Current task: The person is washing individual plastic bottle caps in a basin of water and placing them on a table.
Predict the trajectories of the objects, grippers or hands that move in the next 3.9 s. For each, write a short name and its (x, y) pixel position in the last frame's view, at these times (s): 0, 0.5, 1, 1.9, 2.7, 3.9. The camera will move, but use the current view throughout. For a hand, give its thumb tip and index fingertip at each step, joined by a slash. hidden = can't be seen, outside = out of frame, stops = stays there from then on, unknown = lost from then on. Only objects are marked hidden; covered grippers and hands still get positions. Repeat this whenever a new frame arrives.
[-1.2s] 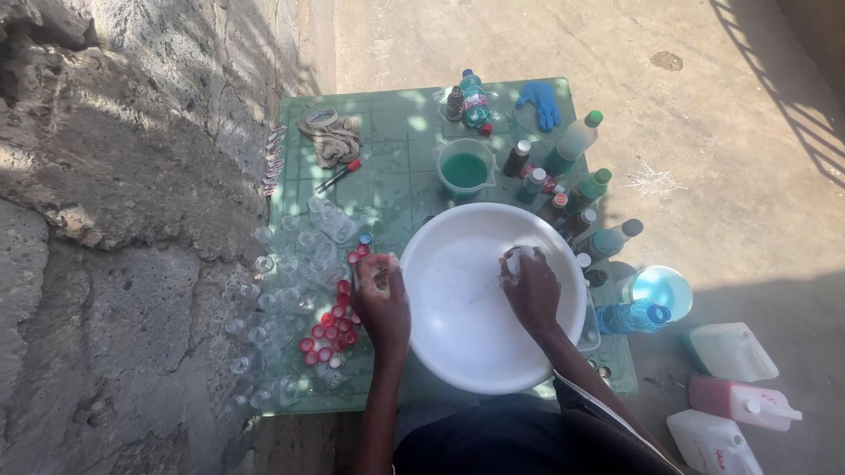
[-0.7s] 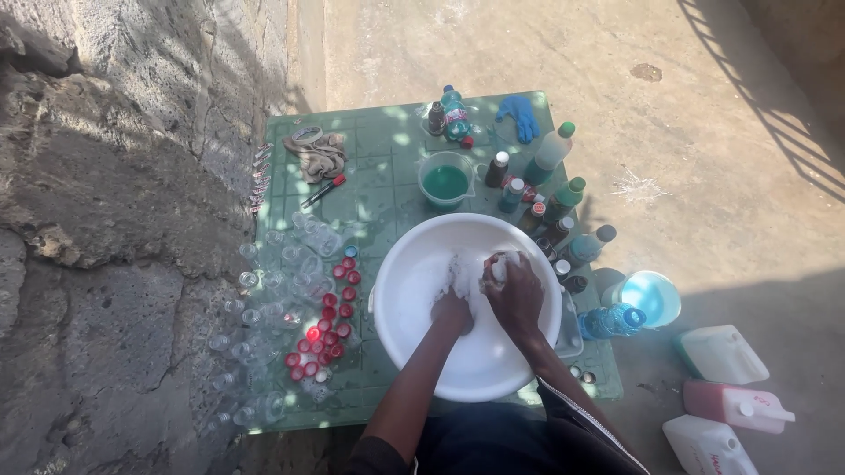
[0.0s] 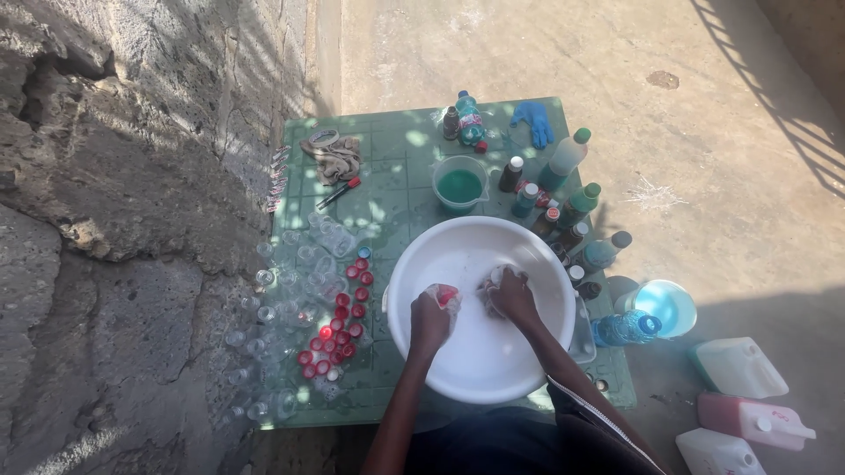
soapy white scrubbing cloth: (495, 282) (459, 271) (483, 273) (490, 279) (461, 281) (483, 270)
handful of red bottle caps: (446, 296) (442, 303) (460, 304) (451, 300) (435, 310) (433, 306)
left hand: (457, 301)/(445, 292) (447, 298)/(450, 296) (468, 296)/(471, 295) (455, 292)/(459, 295) (445, 314)/(430, 302) (441, 302)/(431, 294)
right hand: (486, 286)/(503, 272) (453, 266)/(455, 258) (469, 271)/(479, 276) (484, 295)/(493, 272) (459, 297)/(465, 276) (475, 289)/(482, 268)

